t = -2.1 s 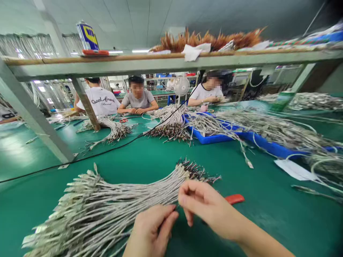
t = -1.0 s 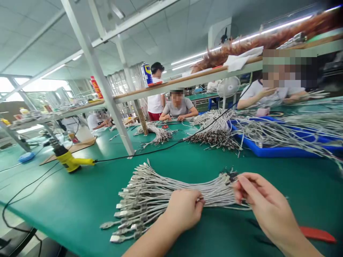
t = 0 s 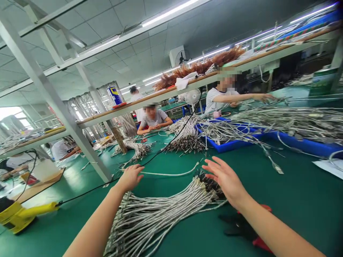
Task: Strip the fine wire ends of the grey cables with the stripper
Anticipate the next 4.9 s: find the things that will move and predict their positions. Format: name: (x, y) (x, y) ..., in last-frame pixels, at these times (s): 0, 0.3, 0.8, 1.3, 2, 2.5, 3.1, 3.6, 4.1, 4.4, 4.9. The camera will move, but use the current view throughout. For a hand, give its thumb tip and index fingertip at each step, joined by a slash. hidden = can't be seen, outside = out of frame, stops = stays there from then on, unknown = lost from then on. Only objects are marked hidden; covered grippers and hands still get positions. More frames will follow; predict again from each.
grey cable with USB plug: hidden hidden hidden hidden hidden hidden hidden hidden (163, 193) (162, 202) (175, 250)
left hand: (144, 176)/(144, 170) (145, 188)/(145, 182) (126, 200)/(124, 198) (131, 200)/(130, 196) (137, 196)/(138, 192) (132, 200)/(132, 196) (134, 202)/(134, 198) (135, 202)/(134, 200) (135, 193)/(134, 191) (130, 212)/(131, 218) unknown
right hand: (208, 161)/(209, 158) (192, 190)/(187, 185) (188, 209)/(182, 195) (190, 213)/(183, 195) (190, 214)/(182, 196) (191, 214)/(183, 195) (192, 214)/(183, 196) (192, 213)/(182, 196) (191, 214)/(182, 195) (193, 214)/(182, 196) (187, 209)/(183, 200)

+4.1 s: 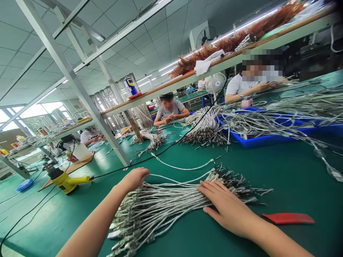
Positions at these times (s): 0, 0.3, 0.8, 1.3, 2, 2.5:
grey cable with USB plug: (177, 182) (175, 190) (186, 234) (174, 244) (168, 232) (161, 226)
left hand: (150, 179)/(150, 177) (145, 194)/(146, 199) unknown
right hand: (206, 206)/(197, 187) (207, 206)/(197, 188) (201, 200)/(197, 192) (199, 196)/(202, 206) (215, 233)/(211, 230) (215, 201)/(215, 207)

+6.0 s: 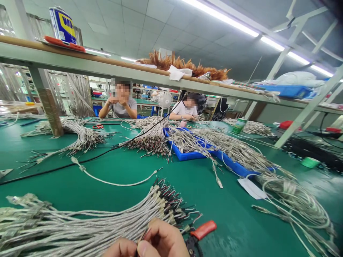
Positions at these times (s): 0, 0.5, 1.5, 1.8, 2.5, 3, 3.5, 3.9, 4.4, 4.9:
grey cable with USB plug: (138, 243) (138, 249) (136, 247) (137, 252) (132, 251) (135, 251) outside outside (135, 256) (132, 256)

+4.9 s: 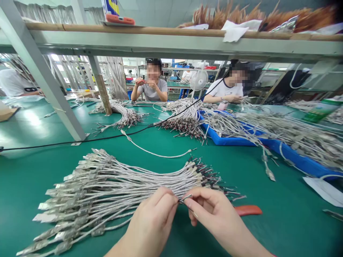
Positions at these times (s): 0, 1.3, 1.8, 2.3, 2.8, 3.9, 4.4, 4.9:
grey cable with USB plug: (180, 201) (185, 206) (186, 201) (185, 199) stops
left hand: (173, 200)/(179, 206) (193, 211)/(183, 211) (196, 203)/(181, 208) (191, 197)/(182, 209) (194, 198)/(185, 214) (186, 196)/(179, 203) (187, 197)/(181, 206) (190, 200)/(183, 208)
right hand: (182, 197)/(184, 204) (186, 196)/(188, 204) (188, 189)/(190, 201) (186, 192)/(186, 202) (185, 191)/(187, 201) (182, 194)/(182, 204) (184, 193)/(186, 206) (185, 189)/(187, 199)

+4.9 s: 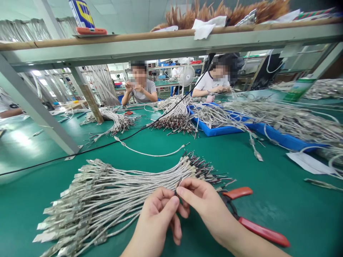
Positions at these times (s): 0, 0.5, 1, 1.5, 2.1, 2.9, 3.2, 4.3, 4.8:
right hand: (175, 184)/(179, 193) (177, 184)/(183, 196) (179, 183)/(184, 191) (176, 187)/(177, 193) (180, 181)/(182, 189) (178, 184)/(180, 193) (175, 186)/(176, 196) (185, 178)/(176, 192) (178, 182)/(181, 193)

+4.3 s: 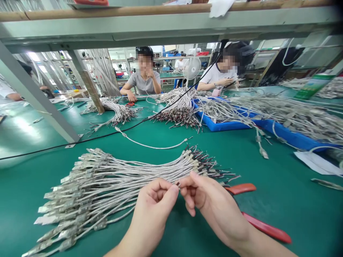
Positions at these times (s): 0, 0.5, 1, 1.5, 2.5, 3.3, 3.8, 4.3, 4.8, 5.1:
grey cable with USB plug: (178, 186) (180, 189) (180, 188) (178, 185) (178, 185) outside outside outside outside (181, 187)
left hand: (183, 184)/(177, 196) (188, 191)/(185, 195) (184, 188)/(182, 192) (183, 181)/(177, 191) (181, 183)/(181, 194) (168, 178)/(169, 188) (177, 183)/(178, 197) (180, 187)/(180, 201) (183, 188)/(184, 204) (184, 188)/(187, 206)
right hand: (190, 172)/(179, 185) (182, 176)/(184, 187) (181, 175)/(186, 187) (185, 178)/(179, 183) (181, 179)/(180, 186) (165, 195)/(163, 205) (177, 183)/(175, 181) (178, 182)/(177, 187) (180, 176)/(183, 185) (181, 174)/(183, 183)

